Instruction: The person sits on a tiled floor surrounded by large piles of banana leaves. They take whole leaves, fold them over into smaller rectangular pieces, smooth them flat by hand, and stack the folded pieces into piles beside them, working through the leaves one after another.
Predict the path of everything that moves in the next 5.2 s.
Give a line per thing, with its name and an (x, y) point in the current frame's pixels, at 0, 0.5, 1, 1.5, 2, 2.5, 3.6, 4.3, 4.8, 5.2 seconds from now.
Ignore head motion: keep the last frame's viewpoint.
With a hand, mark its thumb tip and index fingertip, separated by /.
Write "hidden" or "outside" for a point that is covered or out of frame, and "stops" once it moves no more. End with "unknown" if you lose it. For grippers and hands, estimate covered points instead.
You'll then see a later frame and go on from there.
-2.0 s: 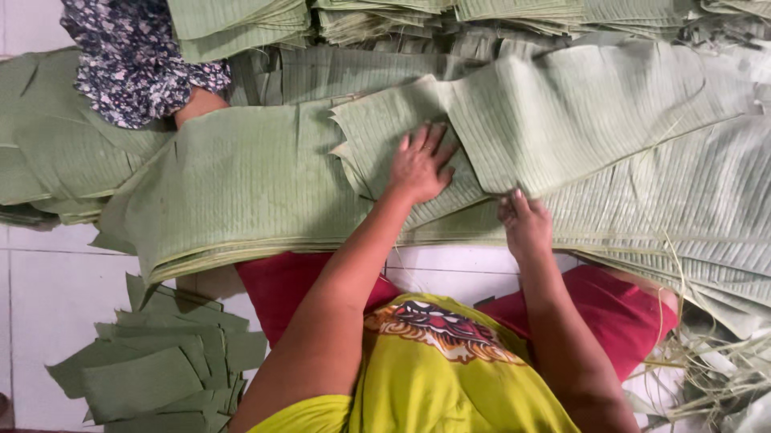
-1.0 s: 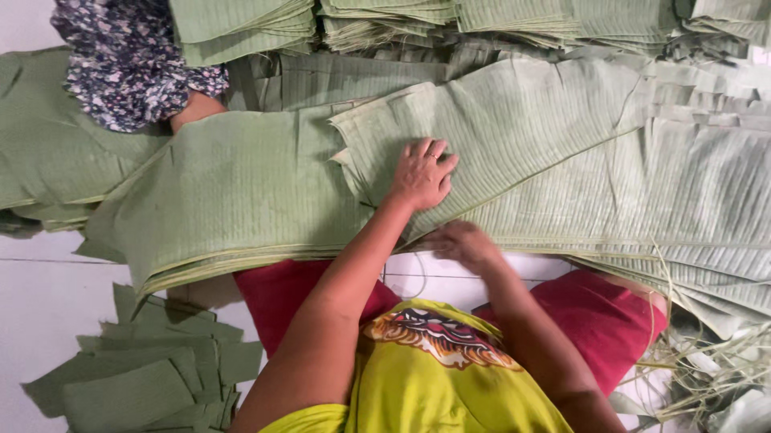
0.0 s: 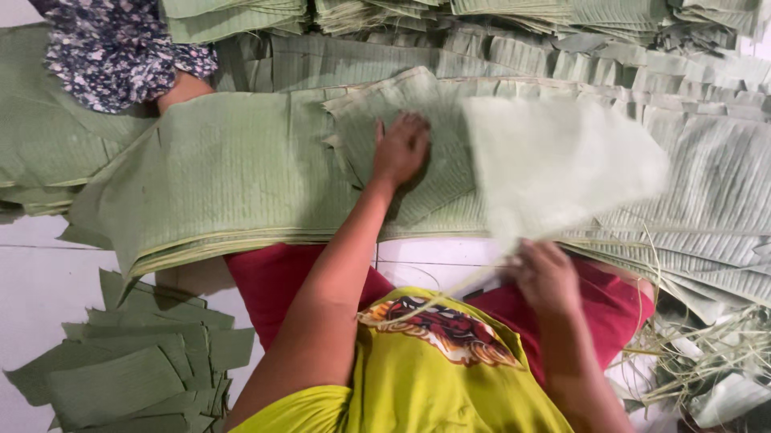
pale green banana leaf section: (560, 162) (452, 140) (517, 145) (511, 170) (417, 163) (419, 168) (413, 155) (435, 135) (431, 142) (613, 129)
left hand: (423, 136)/(422, 116) (447, 169)/(454, 149) (445, 169)/(448, 140) (410, 120)/(414, 107) (442, 168)/(447, 150) (437, 163)/(441, 135) (372, 162)/(358, 155) (393, 144)/(379, 122) (395, 149)/(381, 132) (404, 169)/(400, 155)
right hand: (529, 240)/(527, 247) (448, 203)/(441, 206) (501, 197)/(496, 202) (492, 254)/(493, 245) (458, 174)/(452, 180) (529, 228)/(520, 227) (456, 168)/(470, 166) (464, 167)/(461, 162) (443, 174)/(446, 175) (608, 166)/(619, 156)

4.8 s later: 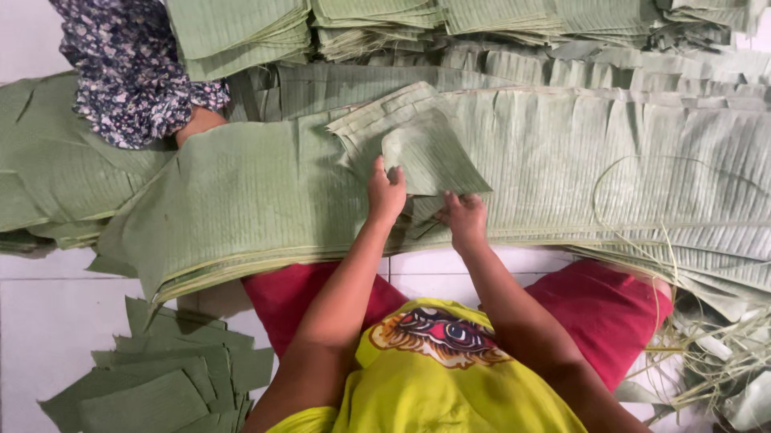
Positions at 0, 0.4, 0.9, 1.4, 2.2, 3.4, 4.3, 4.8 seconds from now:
pale green banana leaf section: (434, 156) (611, 132) outside (700, 18) hidden hidden hidden hidden
stack of torn banana leaf pieces: (398, 138) (398, 138) (398, 138) (398, 138) (408, 157) (453, 118) (497, 12) hidden
left hand: (400, 165)/(385, 150) (410, 184)/(404, 170) (398, 197)/(392, 187) (399, 199)/(393, 184) (380, 182)/(367, 178) (405, 171)/(403, 153) (449, 227)/(453, 211) (448, 219)/(457, 199)
right hand: (448, 186)/(451, 186) (610, 168)/(620, 157) outside (570, 182)/(603, 143) unknown

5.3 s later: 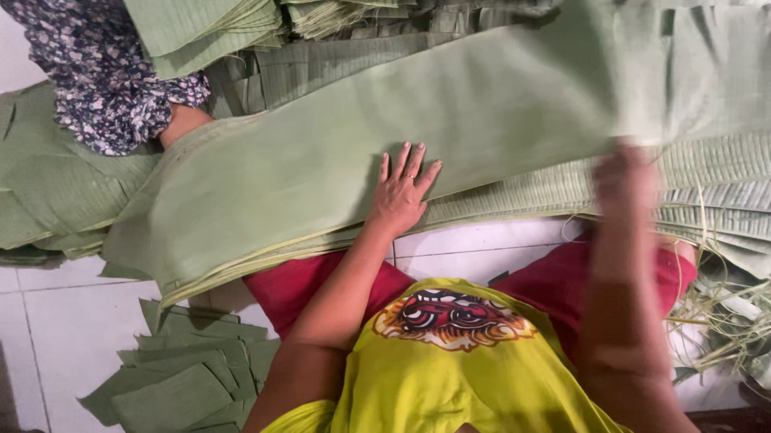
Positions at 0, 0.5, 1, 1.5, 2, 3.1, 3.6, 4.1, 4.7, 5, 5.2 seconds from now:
long banana leaf: (494, 102) (552, 91) (568, 85) (627, 100) (560, 101) (629, 89) (538, 97) (536, 108) (621, 88) (562, 92) (563, 89)
left hand: (424, 201)/(438, 164) (437, 176)/(432, 162) (430, 161)/(434, 143) (432, 153)/(432, 125) (449, 144)/(454, 114) (468, 162)/(482, 126) (456, 120)/(459, 89) (456, 149)/(465, 123) (472, 162)/(487, 125) (423, 61)/(413, 31) (454, 113)/(454, 79)
right hand: (627, 139)/(619, 148) (467, 171)/(457, 172) (478, 162)/(476, 165) (603, 195)/(587, 201) (411, 208)/(407, 222) (592, 191)/(594, 187) (413, 207)/(411, 216) (553, 262)/(550, 255) (572, 209)/(574, 198) (476, 217)/(468, 227) (414, 210)/(412, 225)

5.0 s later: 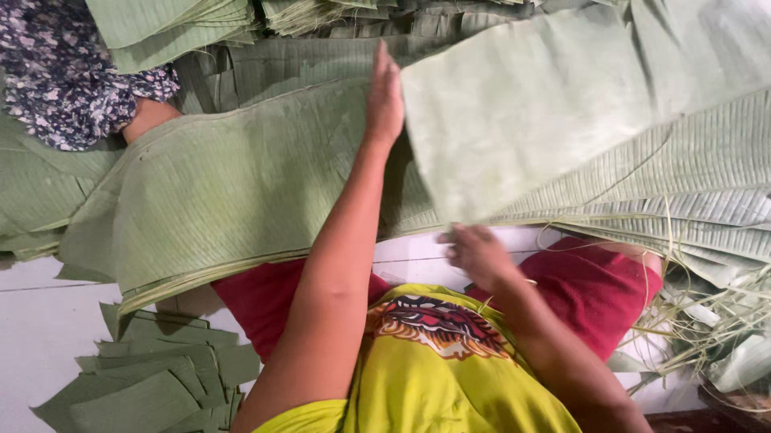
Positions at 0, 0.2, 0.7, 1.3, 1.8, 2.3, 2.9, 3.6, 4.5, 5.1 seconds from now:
long banana leaf: (542, 102) (543, 99) (549, 105) (613, 88) (558, 90) (557, 97) (601, 78) (560, 101) (542, 94) (466, 119)
narrow banana leaf strip: hidden hidden hidden hidden hidden hidden (483, 109) (430, 132) (403, 134) (224, 79)
left hand: (404, 64)/(395, 33) (436, 118)/(436, 84) (435, 152)/(438, 120) (462, 166)/(476, 134) (418, 88)/(405, 53) (438, 149)/(443, 120) (455, 168)/(465, 144) (426, 119)/(433, 121) (403, 120)/(414, 108) (288, 104)/(230, 97)
right hand: (455, 224)/(448, 234) (393, 215)/(392, 231) (537, 275)/(535, 266) (560, 186)/(559, 186) (422, 220)/(421, 226) (548, 269)/(550, 267) (513, 176)/(513, 179) (464, 226)/(455, 229) (472, 186)/(460, 195) (422, 231)/(419, 243)

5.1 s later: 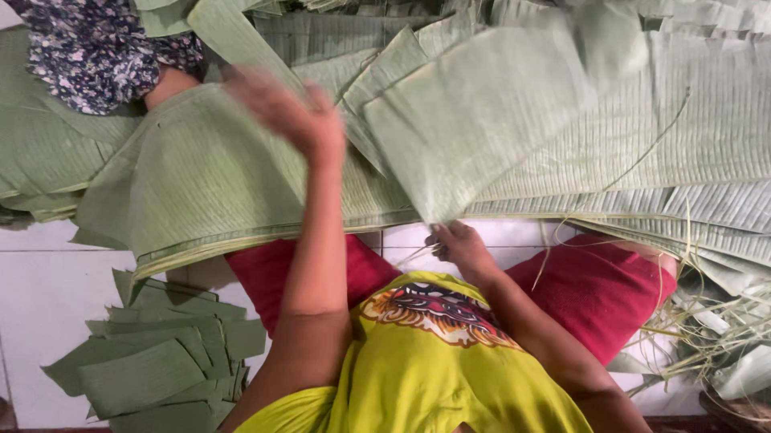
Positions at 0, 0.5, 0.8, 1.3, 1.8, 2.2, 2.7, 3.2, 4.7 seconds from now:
long banana leaf: (488, 108) (483, 104) (483, 104) (528, 83) (453, 122) (439, 129) (439, 129) hidden hidden
narrow banana leaf strip: (247, 51) (261, 83) (261, 83) (261, 83) (261, 83) (261, 83) (261, 83) (261, 83) (358, 103)
left hand: (309, 81)/(253, 69) (442, 132)/(447, 102) (447, 141)/(457, 113) (462, 147)/(469, 113) (450, 120)/(455, 84) (451, 141)/(459, 112) (460, 142)/(462, 119) (468, 137)/(464, 107) (352, 82)/(352, 67)
right hand: (435, 220)/(431, 232) (482, 260)/(483, 259) (555, 200)/(560, 182) (541, 158)/(535, 165) (445, 214)/(444, 216) (499, 259)/(497, 255) (525, 122)/(525, 113) (581, 124)/(579, 132) (692, 247)/(691, 230)

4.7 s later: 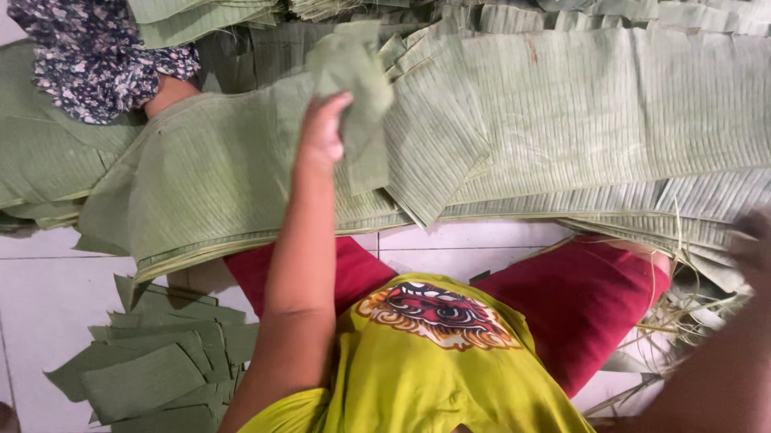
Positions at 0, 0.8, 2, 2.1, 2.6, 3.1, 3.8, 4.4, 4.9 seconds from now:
stack of torn banana leaf pieces: (428, 126) (428, 126) (398, 130) (404, 127) (477, 120) (510, 92) (648, 83) outside outside
narrow banana leaf strip: (355, 108) (391, 105) (147, 383) (147, 383) (147, 383) (147, 383) hidden hidden hidden
left hand: (349, 87)/(350, 73) (394, 102)/(387, 82) (258, 218)/(216, 193) (340, 178)/(317, 151) (424, 175)/(422, 164) (425, 175)/(421, 160) (410, 139)/(398, 103) (403, 147)/(392, 114) (388, 140)/(384, 107)
right hand: (689, 245)/(687, 228) (709, 182)/(740, 154) (431, 142)/(467, 110) (437, 137)/(456, 127) (490, 176)/(492, 164) (500, 172)/(502, 165) (632, 170)/(648, 162) outside (399, 171)/(413, 164)

